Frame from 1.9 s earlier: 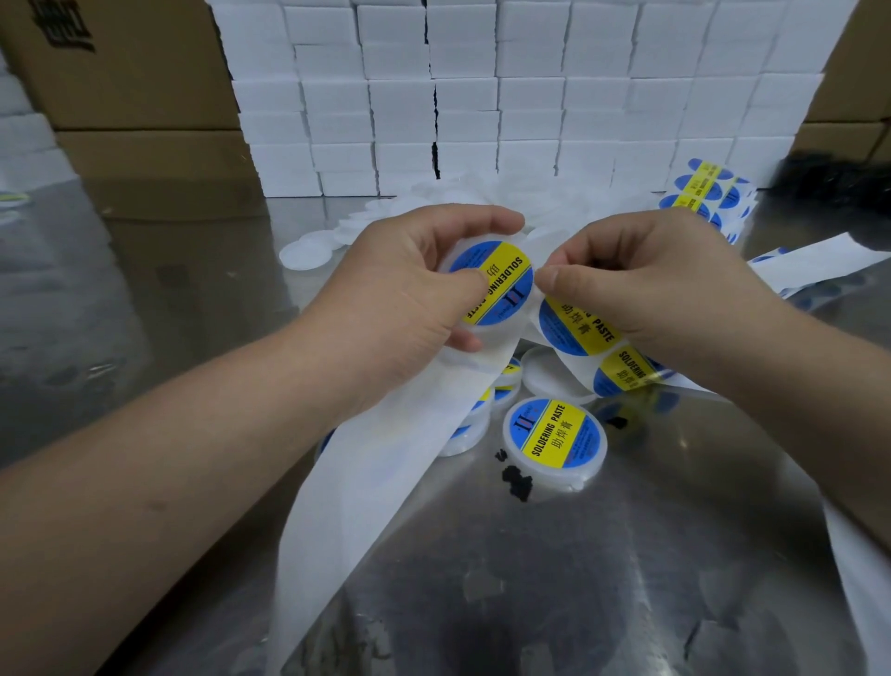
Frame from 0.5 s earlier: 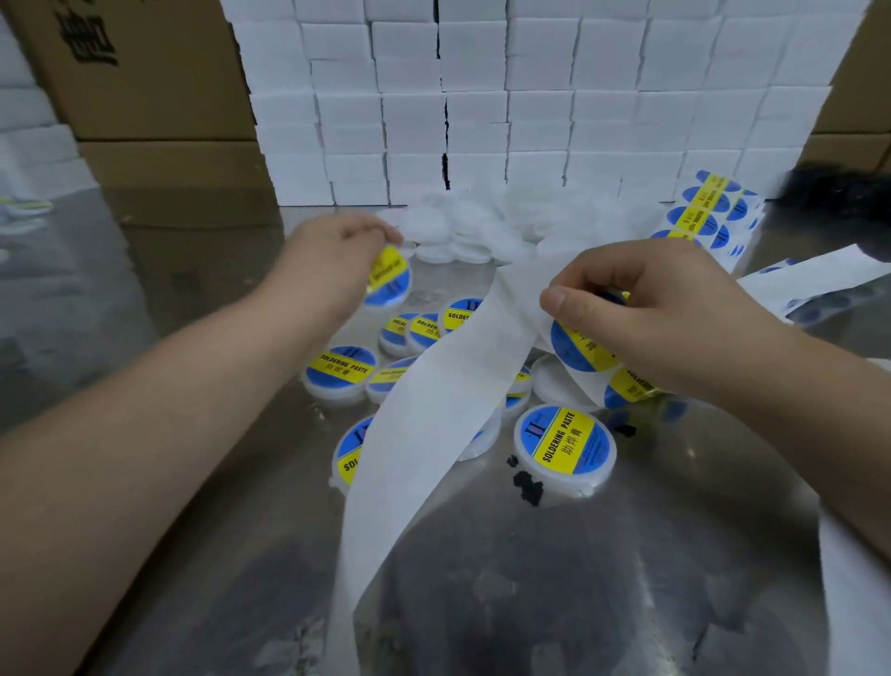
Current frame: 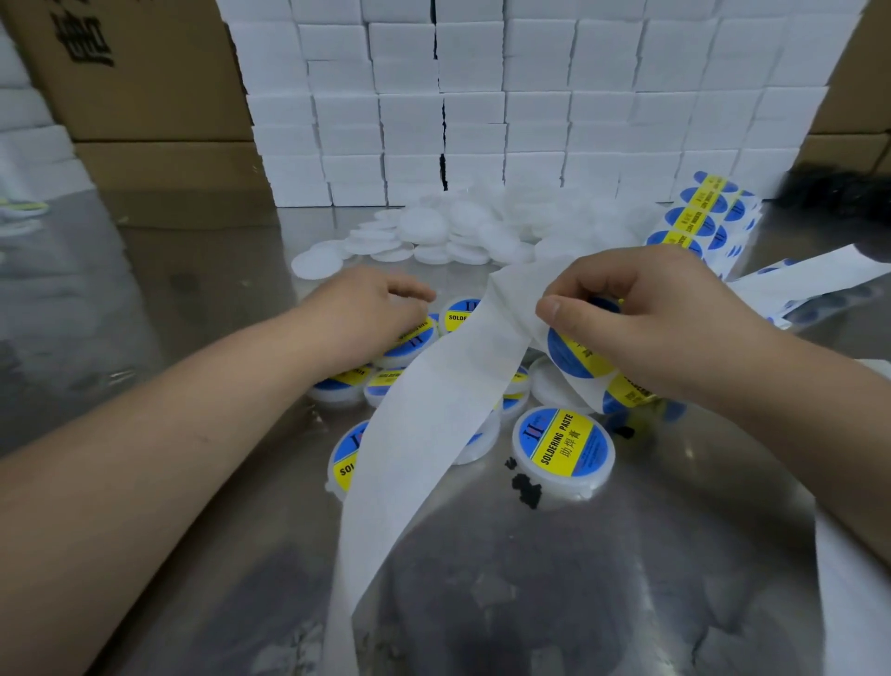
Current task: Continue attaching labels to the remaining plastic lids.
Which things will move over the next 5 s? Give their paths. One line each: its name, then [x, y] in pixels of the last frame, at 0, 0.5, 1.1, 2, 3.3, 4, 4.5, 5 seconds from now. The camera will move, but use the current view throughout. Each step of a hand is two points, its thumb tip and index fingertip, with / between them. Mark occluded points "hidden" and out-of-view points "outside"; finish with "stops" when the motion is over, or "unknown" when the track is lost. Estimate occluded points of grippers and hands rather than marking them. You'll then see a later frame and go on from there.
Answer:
white plastic lid with blue and yellow label: [408, 339] [427, 329] stops
round white plastic lid: hidden hidden hidden [501, 283] [498, 297] [468, 263] [445, 237] [447, 238]
long paper strip of round labels: [588, 348] [583, 349] [583, 354] [593, 325] [576, 345] [599, 309] [611, 317] [605, 324]
round blue and yellow sticker: hidden hidden hidden [557, 289] [545, 282] [491, 197] [560, 248] [549, 252]
left hand: [419, 295]/[444, 294] [447, 242]/[466, 196] [487, 234]/[485, 225] [534, 282]/[552, 248] [553, 294]/[548, 268] [459, 201]/[458, 234] [516, 245]/[469, 215] [506, 256]/[464, 208]
right hand: [545, 300]/[541, 326] [545, 306]/[544, 334] [539, 306]/[536, 331] [555, 280]/[574, 225] [548, 302]/[553, 270] [621, 261]/[549, 251] [602, 190]/[573, 267] [576, 243]/[573, 278]

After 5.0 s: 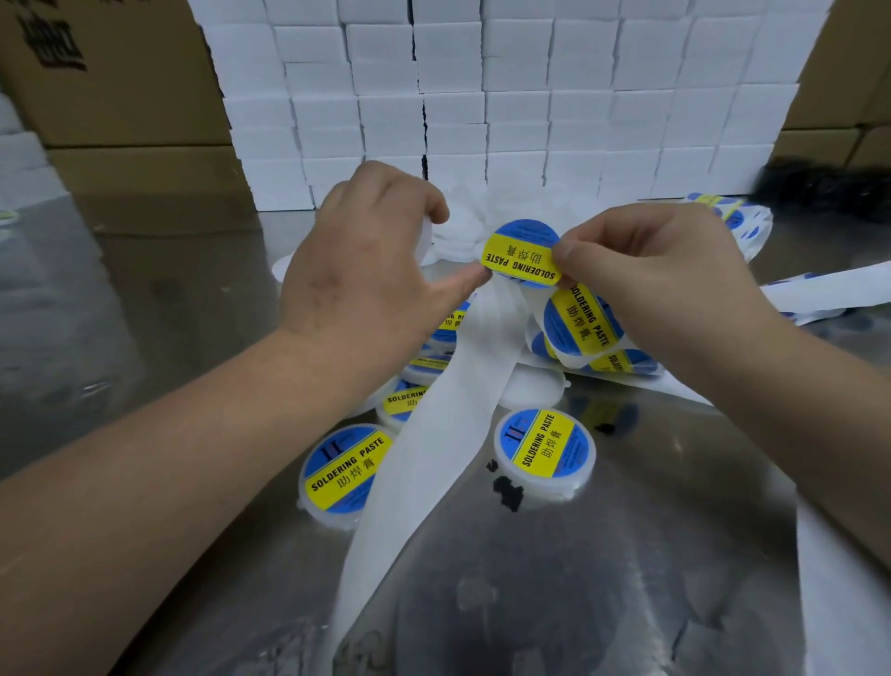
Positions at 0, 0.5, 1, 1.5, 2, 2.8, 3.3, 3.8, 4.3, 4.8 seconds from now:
round white plastic lid: [423, 240] [420, 233] [457, 261] [467, 269] [466, 272] [466, 278] [418, 242] [503, 273] [484, 267] [438, 334]
long paper strip of round labels: [582, 322] [575, 322] [567, 343] [566, 348] [565, 350] [563, 356] [569, 344] [568, 353] [575, 346] [571, 344]
round blue and yellow sticker: [525, 252] [504, 249] [476, 268] [476, 274] [474, 276] [472, 285] [422, 247] [505, 277] [489, 271] [440, 333]
left hand: [483, 257]/[440, 210] [400, 169]/[431, 146] [443, 204]/[498, 198] [493, 245]/[507, 209] [498, 253]/[509, 212] [493, 264]/[517, 220] [438, 215]/[450, 176] [521, 227]/[527, 241] [480, 219]/[494, 250] [435, 298]/[424, 259]
right hand: [552, 243]/[548, 277] [531, 250]/[526, 262] [514, 292]/[482, 268] [504, 298]/[487, 277] [508, 300]/[487, 284] [505, 302]/[487, 286] [516, 281]/[511, 274] [506, 263]/[545, 309] [549, 222]/[546, 312] [531, 259]/[537, 306]

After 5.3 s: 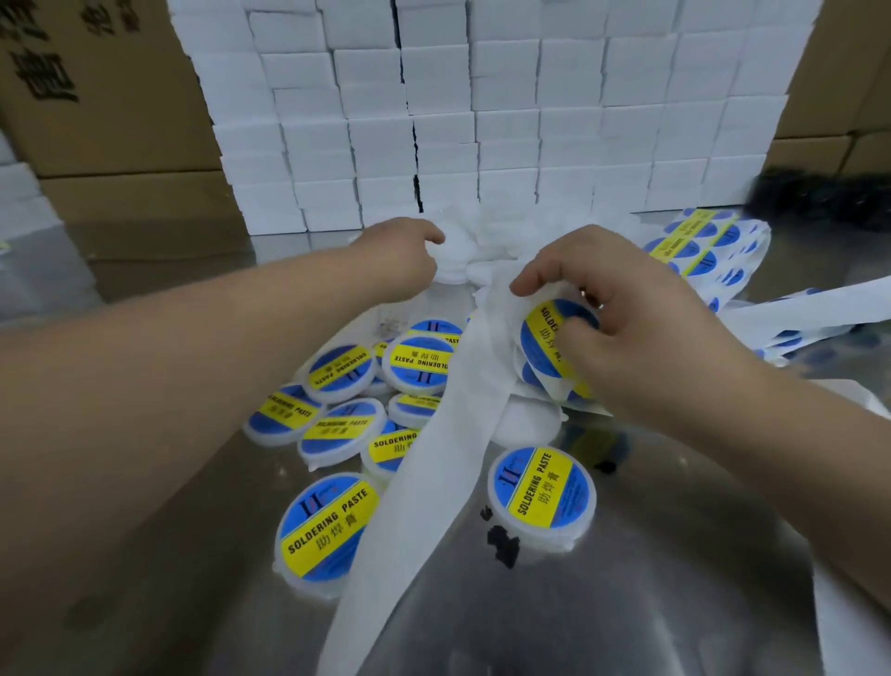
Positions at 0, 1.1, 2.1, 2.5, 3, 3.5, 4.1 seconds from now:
round white plastic lid: hidden hidden hidden hidden hidden [464, 372] [448, 356]
long paper strip of round labels: [558, 342] [543, 335] [570, 322] [580, 335] [559, 331] stops
round blue and yellow sticker: [557, 337] [540, 334] [550, 285] [555, 301] [520, 286] [536, 292] [506, 275]
left hand: [420, 253]/[440, 226] [454, 266]/[436, 213] [571, 261]/[531, 270] [587, 306]/[567, 288] [544, 277]/[531, 260] [564, 281]/[548, 290] [514, 271]/[514, 284]
right hand: [563, 317]/[510, 296] [552, 303]/[497, 254] [556, 263]/[573, 222] [549, 239]/[594, 236] [546, 293]/[550, 247] [547, 292]/[535, 236] [566, 290]/[534, 207]

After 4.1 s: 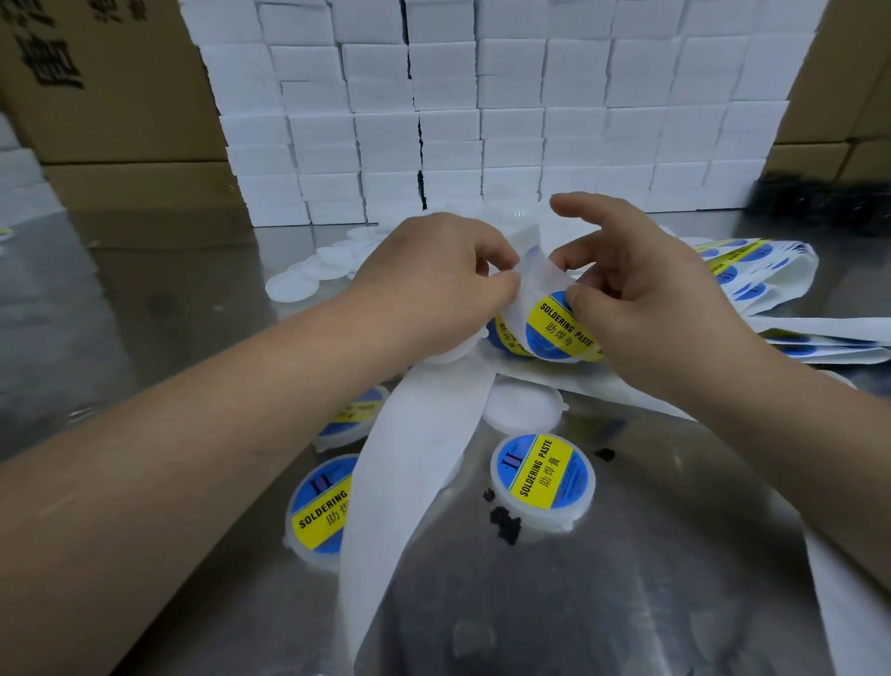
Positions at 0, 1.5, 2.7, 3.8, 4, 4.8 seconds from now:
round white plastic lid: [454, 346] [438, 246] [451, 215] [502, 242] stops
long paper strip of round labels: [564, 326] [585, 323] [583, 343] [578, 350] stops
round blue and yellow sticker: [512, 268] [541, 241] [521, 242] [509, 244] [508, 245] [503, 251]
left hand: [520, 263]/[520, 276] [510, 255]/[428, 238] [428, 194]/[448, 158] [522, 232]/[533, 176] [520, 233]/[535, 179] [510, 245]/[538, 185]
right hand: [570, 283]/[543, 200] [566, 243]/[558, 274] [546, 249]/[536, 270] [527, 279]/[518, 279] stops

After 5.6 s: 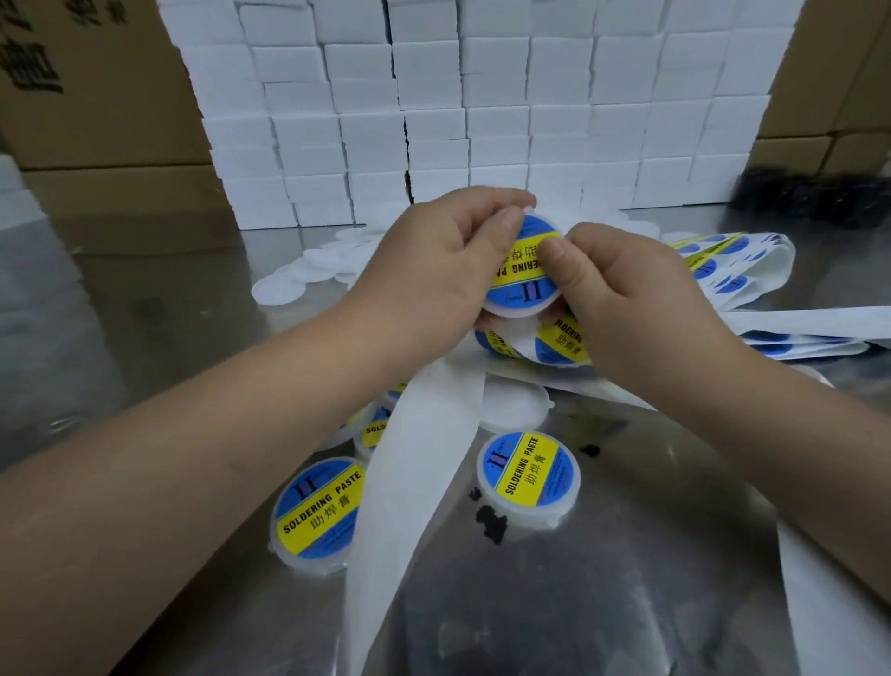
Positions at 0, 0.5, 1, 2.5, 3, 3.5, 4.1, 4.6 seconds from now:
round white plastic lid: [521, 268] hidden [404, 332] [369, 364] stops
round white plastic lid: hidden hidden hidden [354, 296] [383, 232] hidden hidden hidden
long paper strip of round labels: [564, 339] [573, 346] [588, 290] [565, 290] [622, 252] [676, 194] [575, 288] [563, 298]
round blue and yellow sticker: [522, 265] hidden [404, 329] [369, 362] stops
round blue and yellow sticker: hidden hidden [588, 280] [557, 276] [616, 194] [676, 112] [538, 240] [539, 258]
left hand: [518, 207]/[551, 207] [507, 189]/[474, 260] [406, 294]/[396, 314] [367, 302]/[344, 280] [371, 235]/[390, 196] [466, 195]/[481, 233] [577, 245]/[578, 210] [558, 257]/[546, 238]
right hand: [538, 234]/[552, 299] [556, 213]/[549, 316] [596, 261]/[566, 226] [566, 299]/[607, 292] [632, 186]/[650, 240] [718, 92]/[693, 172] [570, 246]/[537, 258] [568, 265]/[538, 279]

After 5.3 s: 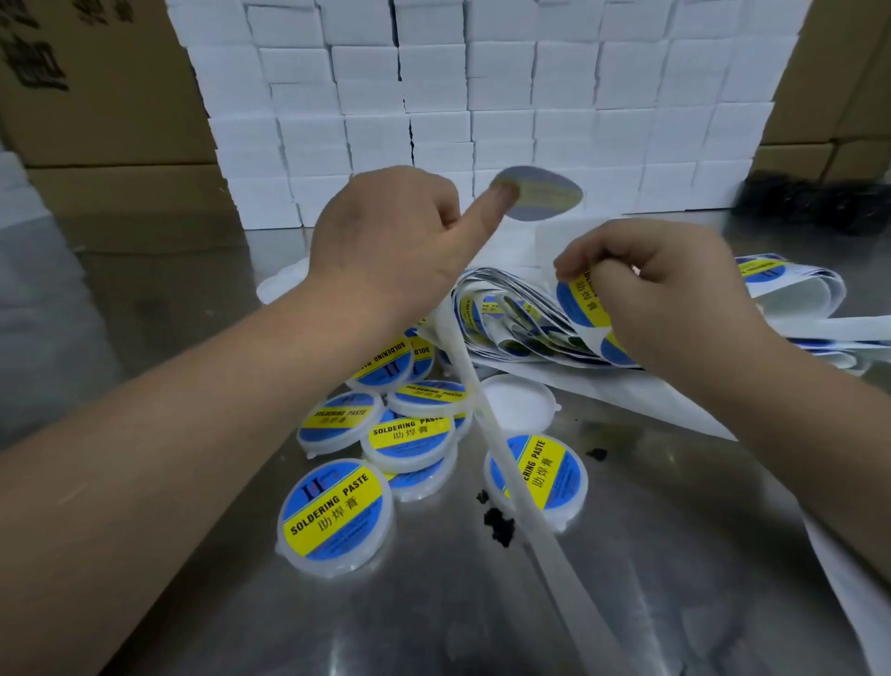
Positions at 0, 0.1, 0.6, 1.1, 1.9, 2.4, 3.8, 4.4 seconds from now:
round white plastic lid: hidden hidden hidden [423, 214] [485, 217] [505, 229] [512, 239] [510, 236]
long paper strip of round labels: [588, 301] [589, 301] [595, 302] [599, 297] [579, 309] [573, 320] [572, 327] [586, 332]
round blue and yellow sticker: [536, 192] [543, 205] [550, 238] [561, 221] [528, 231] [515, 236] stops
left hand: [518, 174]/[434, 251] [525, 184]/[443, 249] [533, 248]/[439, 239] [484, 217]/[403, 195] [475, 216]/[514, 155] [510, 219]/[536, 172] [522, 226]/[551, 175] [508, 245]/[554, 171]
right hand: [594, 259]/[552, 277] [591, 246]/[550, 276] [573, 232]/[565, 278] [588, 220]/[579, 263] [543, 245]/[539, 258] [533, 263]/[530, 261] [528, 267]/[527, 274] [548, 240]/[559, 300]

